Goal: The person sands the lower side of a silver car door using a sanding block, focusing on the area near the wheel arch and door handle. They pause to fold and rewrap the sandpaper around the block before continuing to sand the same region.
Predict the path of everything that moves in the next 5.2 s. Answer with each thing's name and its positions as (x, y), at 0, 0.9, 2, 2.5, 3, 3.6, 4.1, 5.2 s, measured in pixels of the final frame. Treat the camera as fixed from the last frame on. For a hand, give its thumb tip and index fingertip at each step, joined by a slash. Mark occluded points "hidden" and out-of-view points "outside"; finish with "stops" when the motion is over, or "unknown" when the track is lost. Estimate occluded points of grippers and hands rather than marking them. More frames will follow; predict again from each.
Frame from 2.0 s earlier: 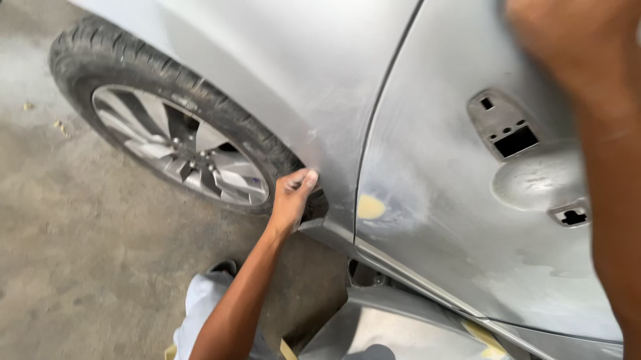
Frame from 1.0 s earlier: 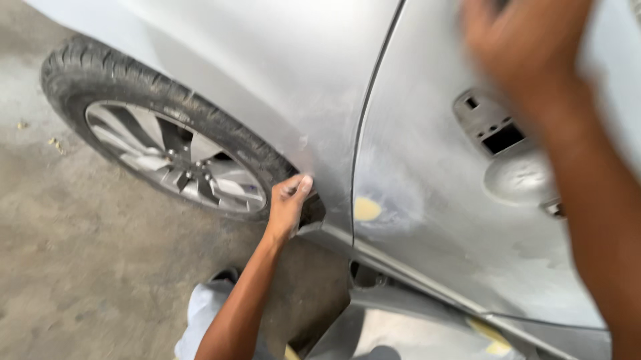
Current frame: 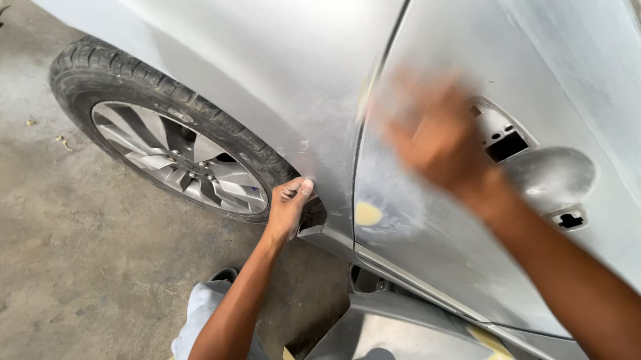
grey sandpaper sheet with tan backing: (393, 100) (436, 46) (448, 202) (448, 191) (456, 173) (391, 10) outside (490, 37)
small yellow sanding block: hidden hidden (446, 202) (446, 191) (451, 174) (386, 12) outside (482, 40)
right hand: (387, 128)/(382, 121) (415, 104)/(401, 104) (438, 197)/(431, 201) (441, 184)/(424, 185) (438, 165)/(422, 165) (451, 57)/(409, 67) (456, 44)/(434, 43) (521, 79)/(506, 74)

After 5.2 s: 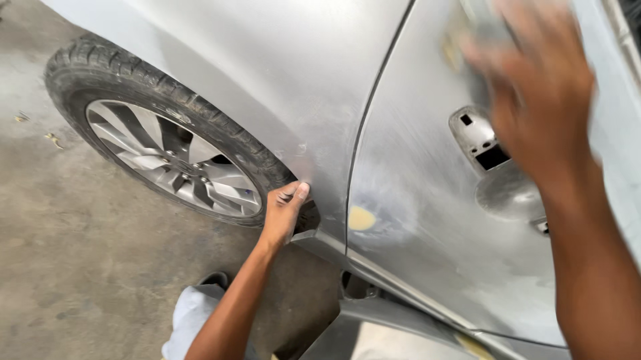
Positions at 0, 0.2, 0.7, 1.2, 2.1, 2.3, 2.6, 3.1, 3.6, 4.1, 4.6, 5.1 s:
grey sandpaper sheet with tan backing: (477, 45) (536, 127) (516, 109) (501, 119) (540, 149) (432, 16) (539, 133) (492, 130) (437, 88) (407, 47) (379, 70) (387, 43)
small yellow sanding block: (469, 47) (528, 127) hidden hidden (532, 148) (425, 19) (532, 132) (487, 133) hidden hidden hidden hidden
right hand: (506, 85)/(492, 80) (526, 120)/(508, 120) (508, 118)/(489, 113) (504, 111)/(472, 112) (542, 135)/(506, 135) (479, 67)/(451, 67) (521, 119)/(495, 116) (480, 122)/(452, 119) (451, 85)/(410, 86) (446, 77)/(415, 74) (408, 98)/(378, 98) (427, 77)/(392, 77)

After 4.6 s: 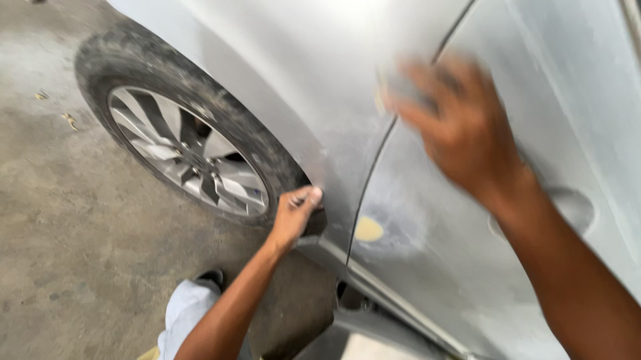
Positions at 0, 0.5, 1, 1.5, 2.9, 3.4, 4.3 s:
grey sandpaper sheet with tan backing: (406, 88) (417, 62) (394, 109) (384, 149) (366, 175) (376, 168) (417, 221)
left hand: (318, 190)/(329, 192) (318, 191)/(328, 194) (317, 192)/(327, 192) (316, 195)/(326, 198) (313, 198)/(317, 205) (313, 197)/(319, 202) (316, 193)/(321, 198)
right hand: (431, 117)/(402, 115) (452, 99)/(418, 96) (424, 150)/(400, 142) (404, 183)/(388, 177) (387, 212)/(373, 202) (396, 200)/(382, 191) (421, 231)/(407, 226)

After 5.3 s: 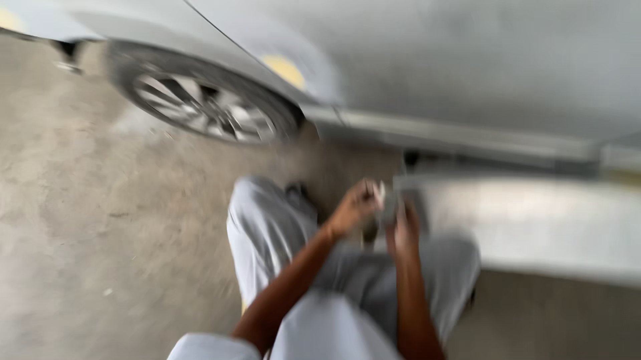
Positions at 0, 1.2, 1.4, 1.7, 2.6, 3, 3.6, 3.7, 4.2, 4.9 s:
grey sandpaper sheet with tan backing: (393, 203) (366, 193) (359, 198) (361, 205) (366, 214) (366, 211) (347, 196) (347, 196) (343, 200) (349, 200)
left hand: (382, 203)/(381, 197) (356, 206)/(355, 189) (351, 211)/(350, 194) (352, 214)/(351, 197) (360, 228)/(354, 211) (357, 224)/(353, 193) (337, 201)/(349, 172) (333, 198)/(349, 171) (350, 213)/(348, 168) (334, 208)/(345, 159)
right hand: (401, 200)/(391, 196) (374, 194)/(387, 203) (369, 193)/(379, 209) (373, 198)/(379, 214) (378, 212)/(380, 218) (374, 217)/(386, 196) (352, 233)/(346, 220) (347, 227)/(344, 213) (344, 222)/(356, 202) (361, 217)/(372, 187)

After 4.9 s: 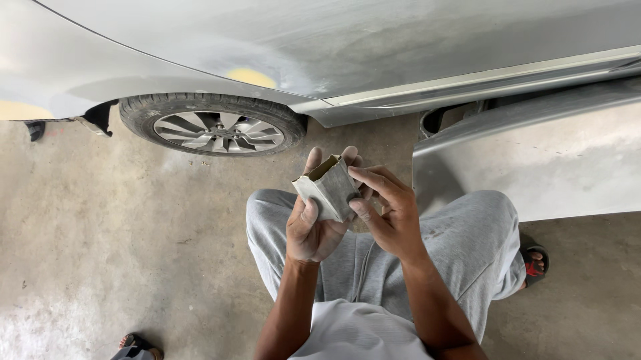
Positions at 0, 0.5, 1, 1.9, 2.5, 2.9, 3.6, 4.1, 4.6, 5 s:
grey sandpaper sheet with tan backing: (329, 190) (330, 193) (333, 184) (338, 178) (360, 172) (355, 163) (355, 158) (370, 162) (351, 181) (349, 182)
small yellow sanding block: hidden hidden hidden hidden hidden hidden hidden (411, 163) (395, 193) (414, 172)
left hand: (309, 204)/(316, 149) (315, 196)/(304, 153) (320, 200)/(317, 163) (328, 189)/(310, 148) (345, 197)/(332, 159) (347, 185)/(331, 153) (336, 172)/(320, 150) (341, 184)/(337, 157) (339, 186)/(315, 160) (348, 213)/(325, 215)
right hand: (349, 204)/(352, 170) (366, 204)/(355, 180) (346, 201)/(353, 179) (353, 206)/(357, 174) (366, 187)/(382, 152) (372, 177)/(380, 147) (396, 169)/(384, 138) (415, 168)/(404, 143) (395, 208)/(383, 179) (402, 183)/(400, 149)

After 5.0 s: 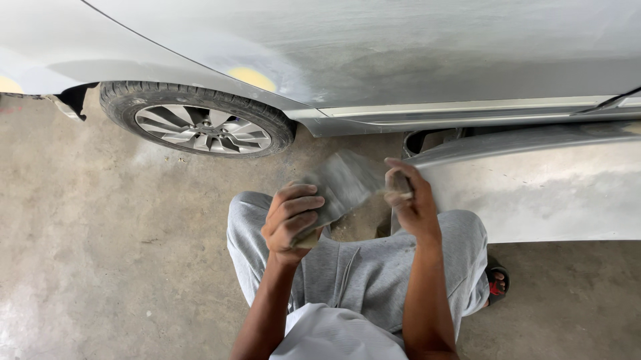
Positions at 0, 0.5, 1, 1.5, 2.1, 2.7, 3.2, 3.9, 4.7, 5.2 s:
grey sandpaper sheet with tan backing: (339, 188) (328, 211) (356, 208) (370, 185) (364, 181) (337, 184) (345, 192) (343, 197) stops
small yellow sanding block: (399, 185) (367, 205) (426, 200) (420, 197) (407, 199) (379, 195) (379, 193) (366, 187) (322, 189) (317, 193)
left hand: (337, 216)/(315, 216) (340, 231)/(304, 212) (325, 201)/(317, 181) (331, 185)/(303, 161) (350, 206)/(347, 196) (328, 201)/(319, 198) (339, 211)/(326, 204) (350, 217)/(335, 185) (338, 201)/(328, 171) (332, 201)/(322, 171)
right hand: (387, 194)/(387, 162) (373, 204)/(352, 191) (413, 211)/(417, 189) (395, 199)/(404, 185) (376, 201)/(391, 167) (357, 214)/(364, 175) (354, 219)/(378, 177) (364, 201)/(372, 184) (351, 227)/(361, 193) (364, 212)/(368, 196)

